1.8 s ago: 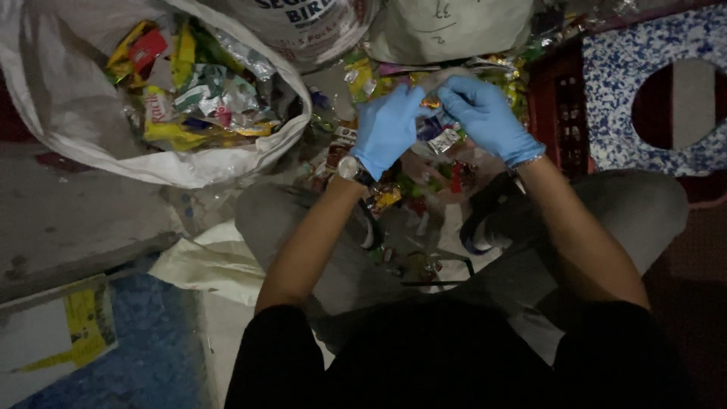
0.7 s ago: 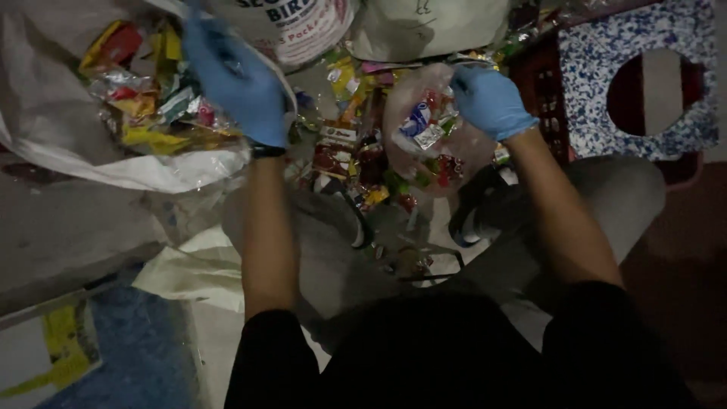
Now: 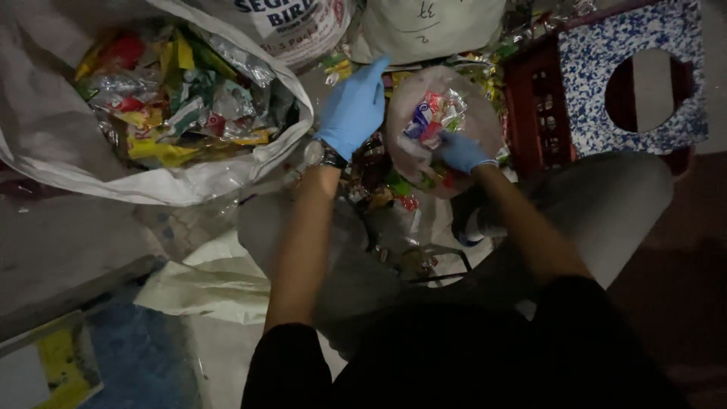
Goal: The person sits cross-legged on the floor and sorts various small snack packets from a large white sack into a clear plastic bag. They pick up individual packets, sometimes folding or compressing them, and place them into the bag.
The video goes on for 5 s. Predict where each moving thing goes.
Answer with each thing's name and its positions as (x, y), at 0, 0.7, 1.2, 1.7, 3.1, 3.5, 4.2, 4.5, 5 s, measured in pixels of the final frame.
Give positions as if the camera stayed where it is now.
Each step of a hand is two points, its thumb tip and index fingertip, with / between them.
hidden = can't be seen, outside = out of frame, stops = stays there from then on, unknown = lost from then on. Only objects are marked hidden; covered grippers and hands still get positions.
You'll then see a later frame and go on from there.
red and silver sachet: (433, 136) (448, 117) (459, 104) (452, 108) (455, 104) (453, 105) (459, 102) (462, 101) (467, 97)
left hand: (375, 87)/(384, 57) (436, 112)/(434, 97) (444, 111)/(451, 87) (456, 110)/(448, 87) (448, 101)/(445, 84) (445, 95)/(440, 82) (451, 100)/(445, 105) (454, 99)/(448, 106) (451, 103)/(448, 99)
right hand: (437, 155)/(436, 143) (462, 122)/(462, 111) (474, 105)/(485, 81) (466, 103)/(472, 99) (460, 103)/(462, 99) (457, 107)/(464, 104) (460, 102)/(466, 100) (465, 100)/(467, 96) (461, 100)/(466, 90)

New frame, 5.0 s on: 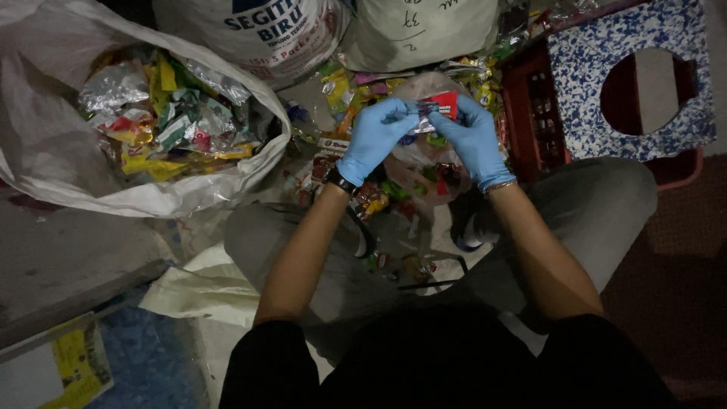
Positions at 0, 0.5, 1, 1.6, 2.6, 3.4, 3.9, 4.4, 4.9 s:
left hand: (418, 118)/(415, 114) (415, 114)/(415, 108) (425, 118)/(423, 104) (418, 118)/(418, 100) (400, 107)/(407, 95) (417, 117)/(412, 105) (423, 125)/(417, 112) stops
right hand: (428, 114)/(433, 105) (433, 115)/(433, 108) (443, 122)/(432, 117) (438, 112)/(435, 110) (421, 120)/(426, 112) (424, 121)/(424, 106) (429, 117)/(427, 130) (429, 120)/(429, 122) (425, 120)/(429, 114)

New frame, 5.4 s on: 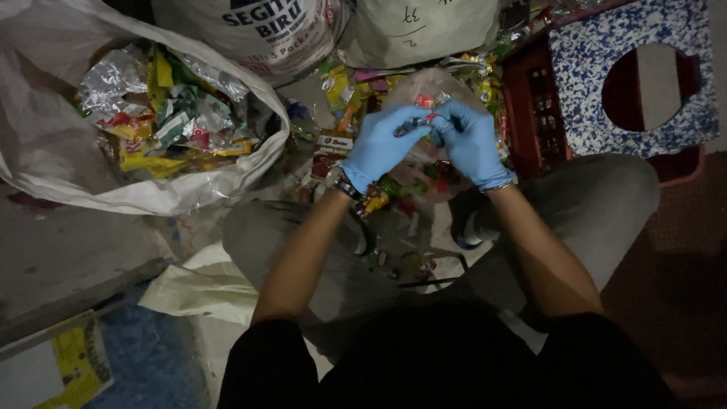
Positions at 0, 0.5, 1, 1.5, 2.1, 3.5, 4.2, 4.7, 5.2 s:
red and silver sachet: (425, 120) (424, 132) (119, 54) (126, 64) stops
dark brown sachet: hidden hidden hidden hidden (438, 149) (422, 110) (427, 115) (423, 105) (415, 110)
left hand: (431, 127)/(429, 111) (414, 135)/(423, 130) (139, 72)/(110, 64) (318, 79)/(325, 44) (352, 93)/(362, 84) (414, 110)/(410, 100) (426, 115)/(422, 97) (418, 104)/(416, 92) (421, 126)/(418, 98)
right hand: (429, 119)/(431, 132) (428, 133)/(435, 148) (423, 144)/(422, 138) (461, 129)/(465, 123) (450, 153)/(449, 147) (431, 112)/(443, 114) (444, 101)/(436, 111) (432, 109)/(427, 92) (436, 109)/(423, 117)

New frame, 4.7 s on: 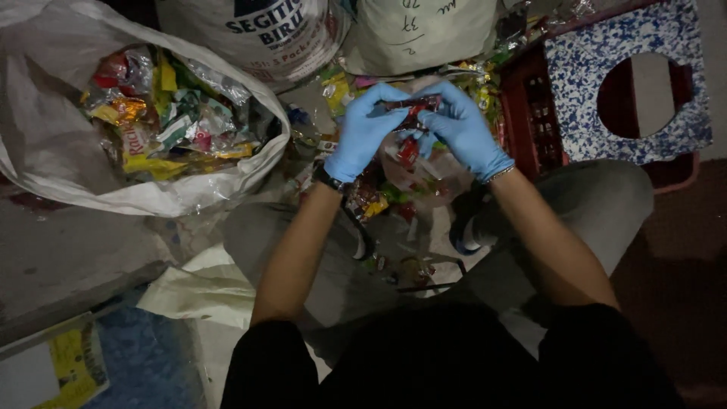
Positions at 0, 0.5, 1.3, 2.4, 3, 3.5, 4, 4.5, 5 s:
dark brown sachet: (413, 111) (405, 117) (412, 121) (409, 121) (404, 117) (405, 121) (410, 139) (411, 127) (410, 126)
left hand: (408, 111)/(406, 99) (412, 132)/(408, 105) (405, 120)/(399, 130) (397, 118)/(406, 136) (409, 122)/(403, 115) (406, 113)/(400, 115) (414, 144)/(421, 137) (404, 133)/(398, 136) (397, 135)/(399, 134)
right hand: (422, 115)/(417, 99) (426, 115)/(413, 123) (404, 124)/(414, 128) (414, 113)/(415, 110) (412, 115)/(412, 122) (413, 107)/(411, 134) (414, 127)/(403, 134) (421, 119)/(419, 137) (414, 117)/(405, 124)

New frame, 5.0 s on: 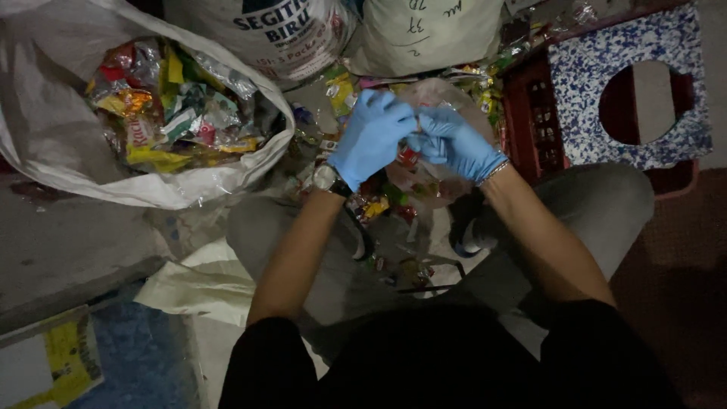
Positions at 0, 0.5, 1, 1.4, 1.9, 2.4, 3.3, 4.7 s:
dark brown sachet: (416, 123) (412, 111) (414, 111) (410, 113) (411, 109) (337, 88) (124, 65) (124, 65)
bright red snack packet: (407, 156) (407, 156) (407, 156) (407, 156) (407, 156) (407, 156) (408, 155) (318, 40)
left hand: (403, 131)/(406, 130) (424, 123)/(409, 106) (421, 111)/(416, 113) (414, 115)/(408, 108) (402, 98)/(403, 104) (346, 85)/(343, 84) (377, 148)/(372, 142) (298, 59)/(298, 43)
right hand: (420, 113)/(411, 121) (419, 107)/(421, 108) (413, 108)/(415, 120) (405, 107)/(418, 114) (414, 103)/(412, 116) (428, 120)/(424, 112) (420, 160)/(416, 146) (447, 84)/(436, 89)

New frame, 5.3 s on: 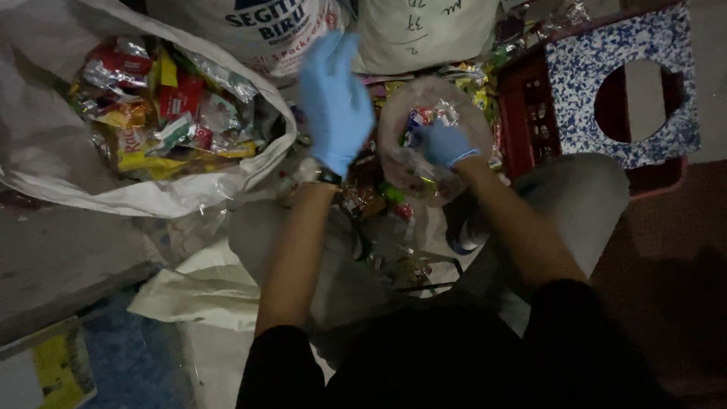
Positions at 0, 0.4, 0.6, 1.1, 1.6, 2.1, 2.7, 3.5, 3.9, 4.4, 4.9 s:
blue and white wrapper: (413, 132) (418, 125) (417, 106) (388, 101) (395, 87) (413, 77) (412, 95) (416, 110) (407, 97) (410, 105) (409, 107)
left hand: (351, 81)/(353, 34) (378, 94)/(381, 56) (387, 102)/(392, 64) (371, 95)/(367, 87) (365, 81)/(366, 69) (388, 97)/(387, 79) (402, 99)/(403, 92) (398, 108)/(403, 93) (399, 100)/(396, 71) (387, 84)/(400, 71) (393, 95)/(399, 85)
right hand: (425, 146)/(420, 139) (416, 130)/(420, 126) (421, 112)/(419, 106) (419, 110)/(418, 107) (429, 107)/(415, 94) (442, 77)/(439, 70) (416, 96)/(420, 84) (421, 96)/(428, 90) (419, 99)/(414, 69) (430, 98)/(418, 98) (414, 105)/(403, 78)

